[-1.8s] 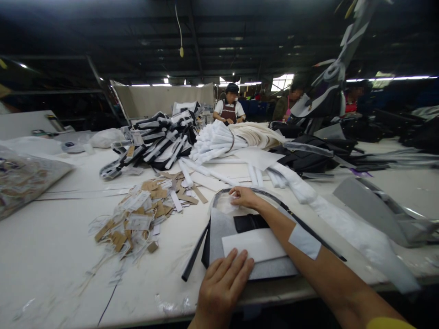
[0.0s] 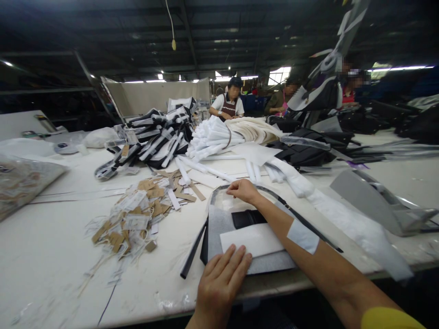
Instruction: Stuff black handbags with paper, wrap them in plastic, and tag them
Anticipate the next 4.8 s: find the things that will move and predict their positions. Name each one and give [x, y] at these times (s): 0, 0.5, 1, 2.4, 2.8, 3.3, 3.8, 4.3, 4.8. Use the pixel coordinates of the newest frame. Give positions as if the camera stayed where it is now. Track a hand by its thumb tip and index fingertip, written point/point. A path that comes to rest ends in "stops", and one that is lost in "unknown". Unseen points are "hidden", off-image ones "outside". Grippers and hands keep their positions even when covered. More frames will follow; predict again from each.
left hand: [239, 271]/[251, 256] [239, 268]/[250, 254] [240, 268]/[250, 255] [240, 268]/[250, 254] [241, 271]/[250, 255] [241, 272]/[249, 255] [241, 273]/[248, 256] [237, 276]/[245, 258] [236, 273]/[235, 254]
right hand: [227, 193]/[228, 193] [227, 196]/[224, 194] [229, 200]/[226, 199] [228, 194]/[228, 193] [226, 198]/[225, 197] [232, 235]/[229, 238] [238, 245]/[233, 247] [242, 247]/[235, 248] [249, 267]/[233, 265]

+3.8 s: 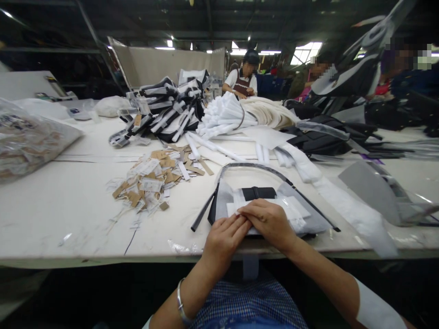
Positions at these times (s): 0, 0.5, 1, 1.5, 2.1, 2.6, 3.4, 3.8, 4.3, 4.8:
strip of clear tape: [250, 266] [250, 266] [250, 266] [250, 266] [251, 276] [249, 270] [249, 270] [249, 270] [254, 284] [259, 296]
left hand: [245, 233]/[251, 221] [240, 235]/[249, 222] [239, 233]/[240, 218] [240, 235]/[248, 222] [238, 233]/[248, 220] [239, 232]/[248, 220] [237, 232]/[247, 221] [239, 233]/[247, 220] [238, 233]/[249, 222] [238, 232]/[250, 223]
right hand: [244, 211]/[239, 213] [248, 213]/[241, 213] [253, 227]/[239, 224] [262, 250]/[247, 241] [255, 262]/[243, 257] [245, 196]/[241, 189] [238, 193]/[228, 187] [264, 262]/[246, 259] [253, 272]/[241, 267] [265, 288]/[247, 282]

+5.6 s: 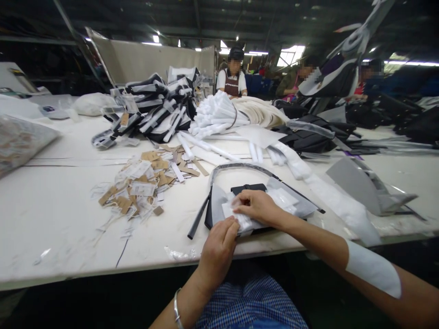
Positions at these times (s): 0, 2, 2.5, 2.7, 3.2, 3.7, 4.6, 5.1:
strip of clear tape: hidden hidden [422, 211] [403, 222] [381, 226] [242, 209] [238, 214] [235, 210]
right hand: [235, 209]/[233, 206] [400, 166]/[404, 175] [436, 204]/[427, 214] [417, 209]/[405, 214] [403, 224]/[380, 220] [249, 213]/[255, 215] [235, 211]/[237, 203] [230, 207]/[232, 193]

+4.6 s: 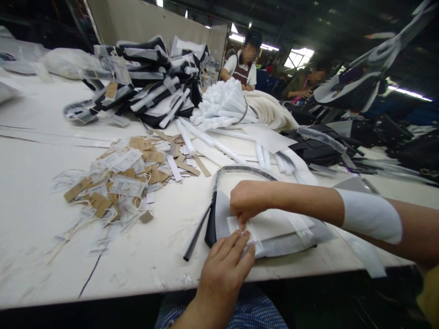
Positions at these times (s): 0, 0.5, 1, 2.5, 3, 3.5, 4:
black handbag in translucent wrap: [263, 222] [262, 222] [262, 222] [262, 223] [260, 224] [266, 226] [255, 212]
strip of clear tape: hidden hidden hidden hidden hidden [247, 234] [228, 229]
strip of clear tape: [246, 232] [241, 226] [236, 214] [237, 221] [233, 214] [246, 226] hidden
left hand: [246, 258]/[254, 248] [246, 257]/[253, 246] [247, 263]/[254, 249] [244, 261]/[256, 250] [245, 263]/[258, 253] [226, 237]/[225, 216] [209, 203]/[198, 179]
right hand: [242, 228]/[244, 218] [235, 221]/[237, 203] [227, 200]/[232, 197] [232, 210]/[229, 203] [228, 197]/[230, 199] [307, 212]/[303, 201] [333, 202]/[313, 187]

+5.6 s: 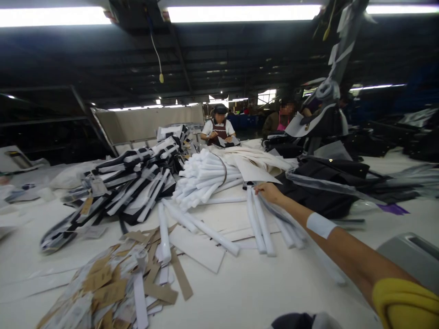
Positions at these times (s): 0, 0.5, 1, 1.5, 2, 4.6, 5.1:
white foam sheet: [254, 171] [263, 182] [281, 205] [337, 276] stops

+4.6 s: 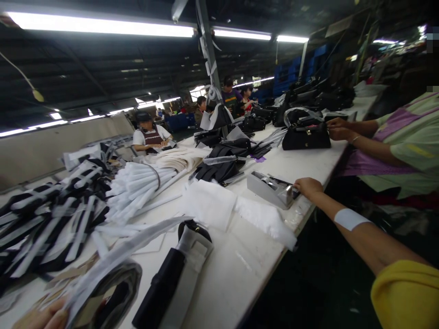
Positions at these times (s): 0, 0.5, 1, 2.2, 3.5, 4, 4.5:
black handbag in translucent wrap: hidden hidden [152, 326] outside outside outside outside
rolled shoulder strap in wrap: hidden hidden [108, 308] outside outside outside outside
small brown and white paper strip: hidden hidden [254, 187] [56, 326] outside outside outside
right hand: [294, 185]/[295, 188] [294, 190]/[297, 192] [262, 196]/[264, 200] outside outside outside outside

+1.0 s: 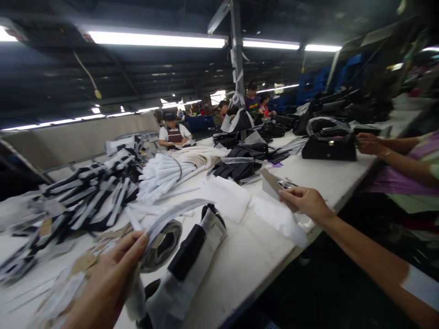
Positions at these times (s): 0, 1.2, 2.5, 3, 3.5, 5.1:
black handbag in translucent wrap: [190, 265] [160, 298] [172, 294] [180, 272] [186, 270] hidden
rolled shoulder strap in wrap: [162, 245] [152, 274] [161, 280] [179, 265] [176, 265] hidden
small brown and white paper strip: [272, 184] [146, 237] [164, 259] [165, 265] [167, 255] hidden
left hand: [151, 242]/[157, 235] [158, 252]/[158, 250] [155, 272]/[165, 259] [155, 286]/[167, 248] [162, 280]/[161, 247] unknown
right hand: [279, 192]/[280, 197] [164, 248]/[159, 250] [171, 261]/[169, 257] [163, 267]/[166, 256] [170, 261]/[174, 255] [306, 190]/[306, 192]

